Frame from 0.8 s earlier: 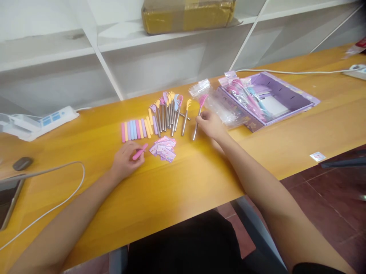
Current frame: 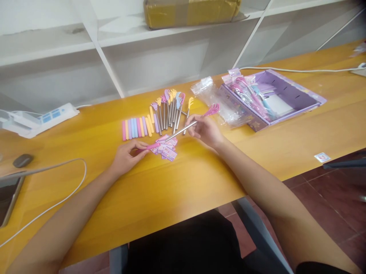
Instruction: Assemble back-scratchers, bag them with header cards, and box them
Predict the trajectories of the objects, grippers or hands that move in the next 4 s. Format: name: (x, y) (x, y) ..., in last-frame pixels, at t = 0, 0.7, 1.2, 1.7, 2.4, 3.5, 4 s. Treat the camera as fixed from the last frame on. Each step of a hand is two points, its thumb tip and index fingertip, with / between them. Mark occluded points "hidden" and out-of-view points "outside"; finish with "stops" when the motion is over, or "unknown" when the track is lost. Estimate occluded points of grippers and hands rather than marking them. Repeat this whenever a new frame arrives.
pink handle grip: (149, 148) (153, 151) stops
telescopic metal rod with pink claw: (191, 125) (189, 127) (191, 128) (190, 129) (190, 130) (186, 133) (186, 133)
left hand: (148, 151)/(144, 151) (154, 154)/(154, 160) (154, 156)/(161, 152) (153, 155)/(161, 146) stops
right hand: (193, 118)/(188, 125) (191, 120)/(187, 130) (190, 124)/(185, 132) (190, 124)/(185, 132) (190, 125)/(183, 134) (184, 131)/(179, 140) (184, 131)/(179, 140)

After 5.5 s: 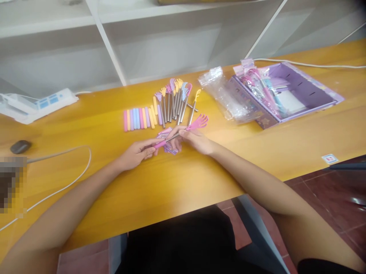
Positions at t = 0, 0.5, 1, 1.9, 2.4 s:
pink handle grip: (158, 145) (158, 145) (158, 145) (155, 151) (162, 154)
telescopic metal rod with pink claw: (186, 130) (186, 131) (184, 133) (183, 136) (182, 144)
left hand: (156, 149)/(164, 141) (156, 149)/(164, 142) (156, 149)/(164, 142) (159, 153)/(159, 147) (162, 157)/(161, 160)
right hand: (179, 131)/(171, 142) (189, 119)/(181, 133) (185, 123)/(177, 137) (187, 124)/(174, 138) (183, 133)/(171, 142)

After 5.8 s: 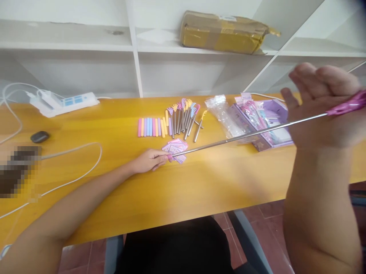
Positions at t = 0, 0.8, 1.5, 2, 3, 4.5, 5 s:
telescopic metal rod with pink claw: (269, 129) (183, 148) (182, 150) (183, 148) (295, 134) (267, 128) (184, 156)
left hand: (170, 157)/(169, 164) (168, 154)/(167, 162) (172, 159)/(165, 165) (173, 156)/(162, 163) (172, 163)/(164, 168) (171, 160)/(160, 167) (170, 162)/(159, 167)
right hand: (349, 111)/(357, 93) (199, 131)/(171, 136) (189, 135)/(171, 145) (190, 131)/(176, 145) unknown

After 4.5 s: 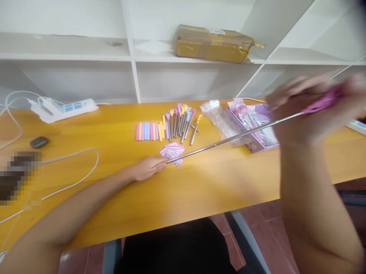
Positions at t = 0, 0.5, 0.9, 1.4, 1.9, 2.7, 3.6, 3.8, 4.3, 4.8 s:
telescopic metal rod with pink claw: (254, 131) (181, 158) (181, 156) (181, 158) (180, 153) (278, 143) (291, 147) (276, 139) (200, 138) (180, 157)
left hand: (168, 163)/(158, 170) (168, 165)/(157, 170) (169, 164)/(158, 170) (169, 165)/(162, 171) (168, 162)/(171, 160) (171, 169)/(168, 175) (172, 171)/(170, 176) (172, 170)/(169, 175) (168, 163)/(166, 168) (170, 165)/(164, 171)
right hand: (330, 75)/(270, 103) (193, 143)/(176, 157) (194, 139)/(177, 155) (183, 144)/(174, 159) (186, 137)/(179, 152) unknown

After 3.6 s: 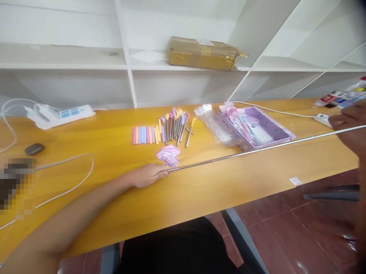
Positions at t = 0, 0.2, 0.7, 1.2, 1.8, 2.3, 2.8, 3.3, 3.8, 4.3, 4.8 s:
pink handle grip: hidden hidden hidden hidden hidden hidden hidden hidden (154, 164) (170, 153) hidden
telescopic metal rod with pink claw: (274, 146) (262, 140) (194, 140) (176, 159) (172, 148) (171, 148) (172, 148) (169, 142) (169, 146) (188, 137) (170, 151)
clear plastic bag: hidden hidden hidden hidden hidden (213, 121) (213, 120) (196, 133) (166, 161) (156, 152) (140, 143)
left hand: (169, 173)/(168, 178) (169, 172)/(166, 178) (165, 166)/(164, 171) (167, 168)/(161, 173) (163, 158)/(162, 166) (164, 158)/(163, 165) (163, 158)/(163, 166) (164, 159)/(165, 162) (167, 166)/(166, 169) (163, 163)/(161, 165) (146, 145)/(143, 151)

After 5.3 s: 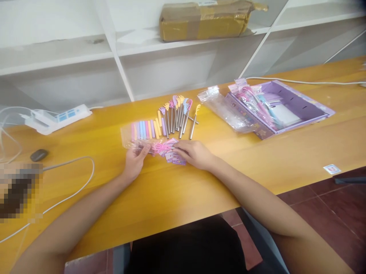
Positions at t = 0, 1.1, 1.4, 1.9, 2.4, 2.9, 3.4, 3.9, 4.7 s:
pink handle grip: hidden hidden hidden (164, 150) (160, 150) (158, 156) (157, 154) stops
telescopic metal rod with pink claw: (168, 147) (157, 148) (155, 151) (140, 141) (131, 140) (125, 144) (130, 139) (129, 135) (136, 131)
clear plastic bag: (137, 141) (142, 143) (142, 148) (128, 138) (119, 136) (114, 140) (124, 137) (130, 136) (135, 131)
left hand: (149, 145)/(150, 149) (151, 148)/(153, 152) (160, 155)/(159, 161) (144, 142)/(148, 147) (149, 143)/(151, 147) (155, 150)/(161, 156) (157, 151)/(159, 161) (168, 164)/(163, 176) (169, 167)/(163, 177)
right hand: (174, 151)/(171, 150) (172, 154)/(167, 144) (168, 157)/(165, 144) (172, 154)/(166, 145) (171, 157)/(163, 148) (169, 165)/(170, 158) (169, 163)/(171, 158) (167, 170)/(162, 154) (167, 172)/(158, 152)

